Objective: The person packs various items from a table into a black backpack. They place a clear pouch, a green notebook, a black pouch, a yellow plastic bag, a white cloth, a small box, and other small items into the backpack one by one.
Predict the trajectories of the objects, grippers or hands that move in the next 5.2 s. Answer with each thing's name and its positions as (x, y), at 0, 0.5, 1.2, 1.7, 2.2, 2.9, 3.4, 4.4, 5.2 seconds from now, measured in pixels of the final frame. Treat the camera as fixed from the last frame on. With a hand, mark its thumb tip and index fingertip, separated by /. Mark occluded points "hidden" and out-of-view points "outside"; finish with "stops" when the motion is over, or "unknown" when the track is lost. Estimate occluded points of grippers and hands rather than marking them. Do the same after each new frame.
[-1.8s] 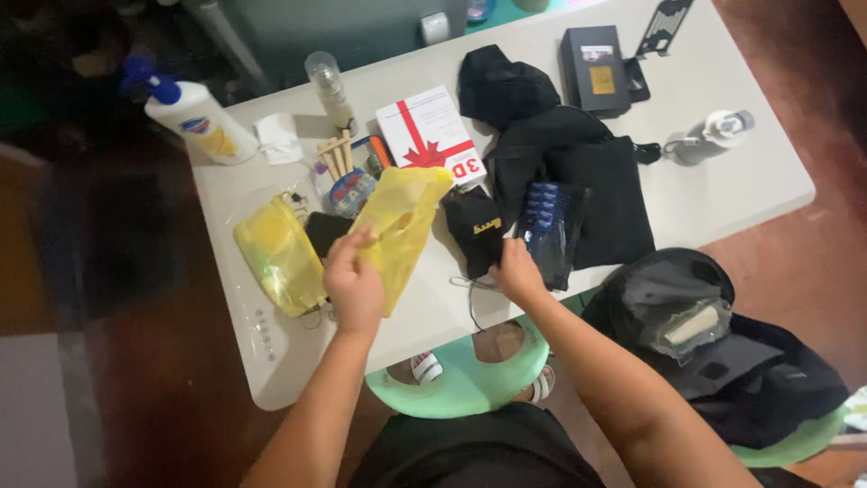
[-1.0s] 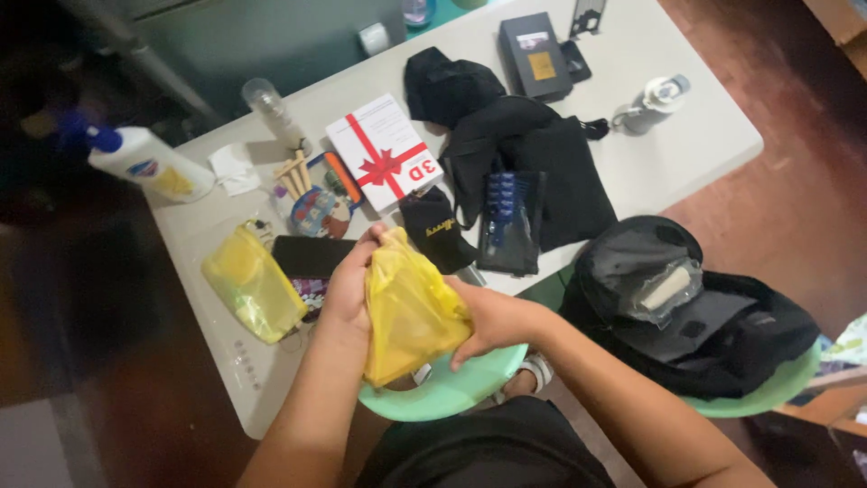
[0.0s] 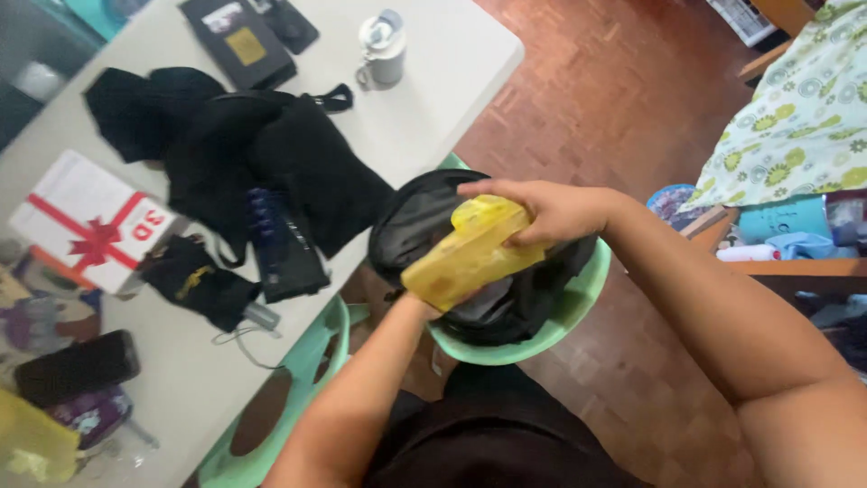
yellow plastic bag: (474, 251) (504, 207) (487, 267) hidden hidden hidden hidden hidden hidden
small wooden easel: (3, 288) (3, 288) (3, 288) (3, 288) (3, 288) (3, 288) (3, 288) outside (261, 247)
black mesh pouch with blue contents: (283, 241) (283, 241) (283, 241) (283, 241) (283, 241) (280, 239) (264, 233) stops
round cartoon coin purse: (47, 323) (47, 323) (47, 323) (47, 323) (47, 323) (47, 323) (59, 307) (104, 316) (118, 315)
black backpack: (481, 264) (464, 249) (482, 266) (493, 250) (479, 247) (447, 257) (430, 253) stops
left hand: (491, 293)/(487, 253) (459, 269)/(451, 265) (457, 272)/(451, 273) (463, 275)/(465, 275) (460, 282)/(465, 281) (303, 295)/(301, 281) (46, 329)/outside (36, 301)/outside (239, 272)/(271, 269)
right hand: (511, 245)/(461, 193) (554, 233)/(515, 217) (473, 305)/(467, 305) (472, 293)/(467, 296) (444, 270)/(448, 273) (392, 317)/(385, 303) (138, 388)/(116, 379) (149, 352)/(136, 343) (269, 236)/(274, 204)

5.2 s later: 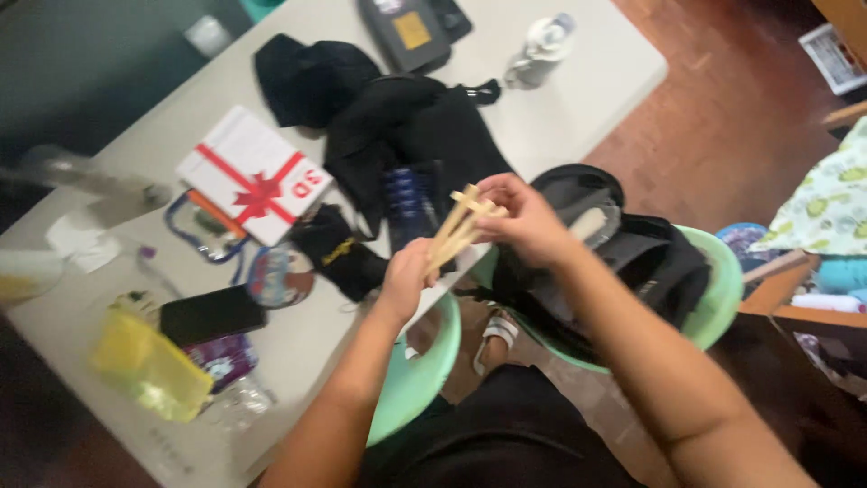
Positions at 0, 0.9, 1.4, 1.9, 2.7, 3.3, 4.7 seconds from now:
small wooden easel: (458, 228) (632, 229) (631, 233) (595, 244) (581, 250) hidden hidden
left hand: (425, 249)/(445, 250) (562, 266)/(552, 262) (564, 276)/(585, 251) (567, 274)/(579, 237) (574, 256)/(570, 244) (579, 279)/(568, 258) (447, 271)/(435, 227)
right hand: (481, 219)/(479, 190) (654, 236)/(640, 229) (646, 236)/(641, 233) (603, 244)/(593, 238) (596, 243)/(577, 239) (591, 243)/(587, 242) (468, 186)/(484, 137)

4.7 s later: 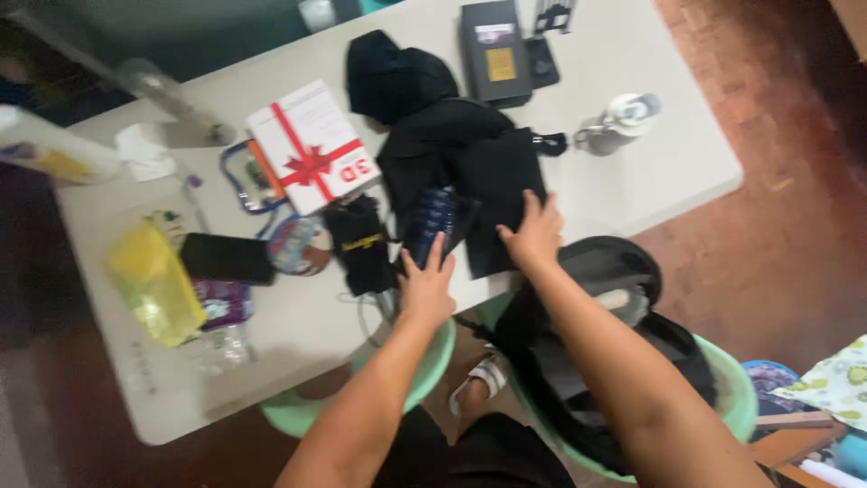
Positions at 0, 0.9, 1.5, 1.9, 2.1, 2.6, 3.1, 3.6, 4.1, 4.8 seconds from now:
white box with red ribbon print: (313, 146) (313, 146) (313, 146) (312, 159) (303, 163) (292, 167) (568, 188) (704, 397) (673, 366) (659, 349)
black mesh pouch with blue contents: (433, 230) (436, 243) (452, 224) stops
black drawstring pouch with gold lettering: (362, 244) (358, 247) (361, 254) (358, 262) stops
black backpack: (603, 352) (603, 352) (603, 352) (603, 352) (603, 352) (603, 352) (603, 352) (589, 349) (591, 346) (627, 352)
left hand: (449, 303)/(454, 258) (375, 289)/(344, 248) (354, 308)/(342, 288) (333, 293)/(311, 254) (318, 230)/(276, 206) (264, 196)/(249, 181) (488, 277)/(480, 261) (559, 344)/(567, 333) (558, 318)/(560, 318) (590, 329)/(592, 322)
right hand: (500, 230)/(532, 191) (450, 249)/(463, 222) (373, 207)/(384, 191) (344, 201)/(384, 185) (357, 198)/(386, 183) (326, 182)/(346, 177) (591, 238)/(627, 213) (738, 429)/(709, 375) (637, 379)/(616, 358) (624, 362)/(607, 347)

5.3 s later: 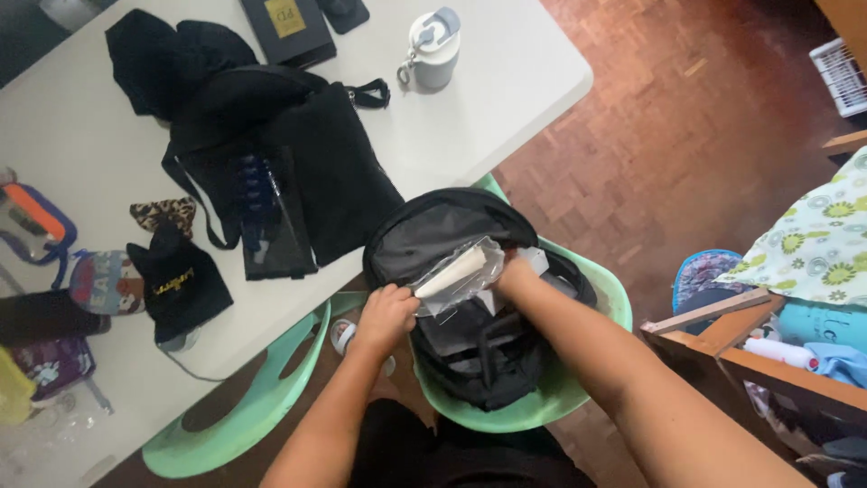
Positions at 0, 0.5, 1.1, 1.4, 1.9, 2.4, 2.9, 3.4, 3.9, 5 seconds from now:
white box with red ribbon print: (515, 274) (508, 271) (498, 281) (500, 277) (506, 284) (499, 274) (526, 253) (519, 262) stops
black backpack: (474, 298) (478, 301) (480, 300) (483, 304) (482, 303) (476, 301) (487, 296) (495, 307) (494, 309) (484, 293)
white roll in clear plastic wrap: (454, 274) (447, 300) (443, 286) (448, 303) (447, 298) (462, 287) (478, 287) (447, 305) (442, 299) (436, 293)
left hand: (409, 319)/(410, 313) (398, 327)/(400, 323) (464, 285)/(497, 248) (453, 311)/(495, 287) (453, 298)/(479, 268) (469, 327)/(484, 255) (466, 300)/(458, 260) (413, 272)/(417, 248) (420, 263)/(413, 251) (292, 299)/(300, 253)
right hand: (483, 277)/(473, 259) (496, 253)/(493, 238) (511, 271)/(507, 258) (513, 257)/(507, 249) (518, 275)/(504, 268) (507, 258)/(489, 245) (503, 288)/(482, 252) (467, 310)/(466, 289) (475, 305)/(453, 285) (348, 292)/(345, 274)

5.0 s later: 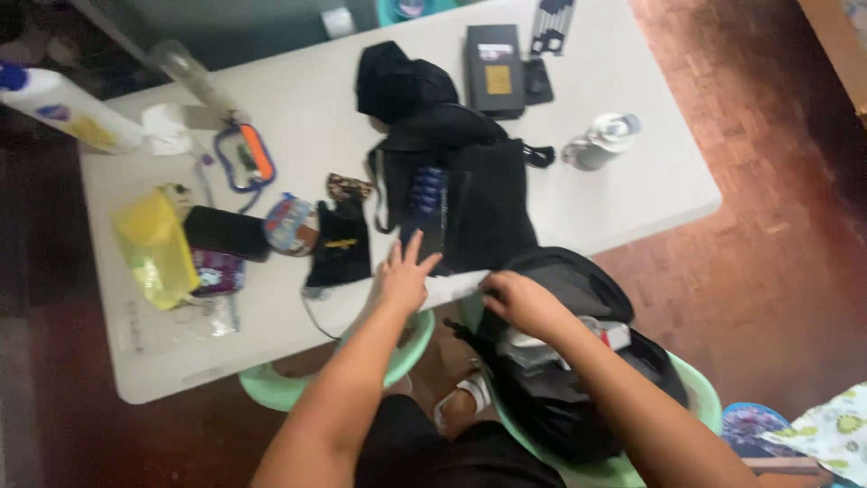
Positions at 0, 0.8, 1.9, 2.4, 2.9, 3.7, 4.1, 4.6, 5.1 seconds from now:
folded black cloth: (488, 203) (505, 196) (580, 187) (666, 318) (682, 323) (616, 323) hidden hidden hidden
black mesh pouch with blue contents: (428, 217) (415, 225) (397, 219) (397, 219) (397, 219) (397, 219) (397, 219) (397, 219) (405, 224)
black backpack: (576, 352) (567, 352) (567, 352) (567, 352) (567, 352) (602, 370) (592, 370) (590, 374) (581, 361)
white roll in clear plastic wrap: (535, 342) (535, 342) (535, 342) (535, 342) (582, 345) (565, 333) stops
left hand: (418, 289)/(440, 254) (376, 281)/(396, 258) (542, 231)/(519, 170) (621, 328)/(656, 293) (571, 339)/(569, 322) (634, 293)/(629, 280) (631, 299)/(630, 288) (642, 327)/(639, 314) (457, 280)/(458, 258)
right hand: (482, 302)/(481, 286) (481, 212)/(485, 187) (630, 212)/(617, 178) (720, 327)/(768, 268) (736, 358)/(726, 324) (654, 358)/(631, 332) (619, 314)/(613, 306) (606, 318)/(602, 306) (617, 342)/(619, 339)

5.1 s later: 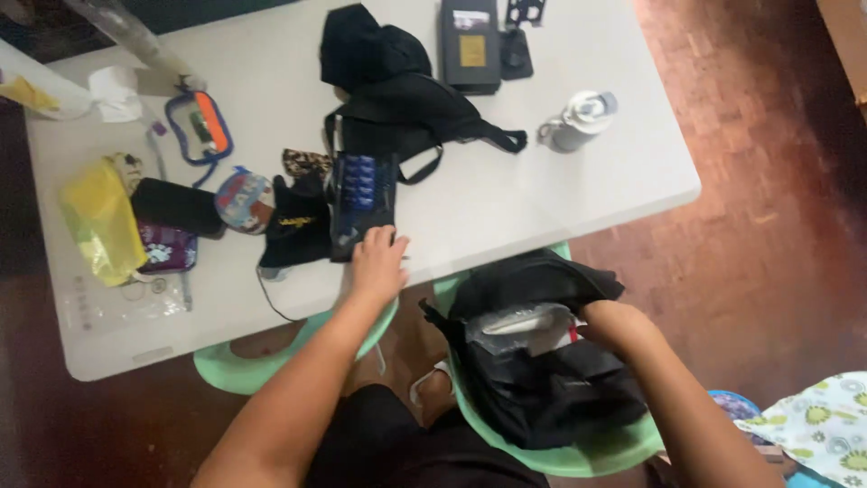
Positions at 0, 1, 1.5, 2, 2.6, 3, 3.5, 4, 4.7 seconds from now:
black mesh pouch with blue contents: (363, 206) (415, 201) (432, 211) (387, 212) stops
black drawstring pouch with gold lettering: (297, 222) (307, 211) (319, 206) (296, 206) (312, 200) stops
yellow mesh zipper pouch: (103, 221) (103, 221) (103, 221) (103, 221) (96, 207) (85, 207) (165, 209) (170, 223) (170, 223)
black backpack: (542, 346) (504, 315) stops
flat clear plastic bag: (122, 278) (122, 278) (122, 278) (122, 278) (122, 278) (122, 278) (122, 278) (130, 238) (138, 231)
left hand: (409, 264)/(410, 241) (297, 238)/(274, 219) (304, 239)/(292, 212) (294, 240)/(277, 222) (131, 252)/(104, 236) (114, 259)/(111, 246) (179, 259)/(169, 240) (116, 265)/(84, 253) (126, 250)/(113, 246)
right hand: (575, 326)/(578, 323) (411, 204)/(390, 208) (426, 209)/(448, 200) (296, 239)/(285, 209) (307, 248)/(293, 239) (313, 243)/(300, 231) (310, 242)/(298, 229) (309, 246)/(301, 232) (314, 247)/(306, 233)

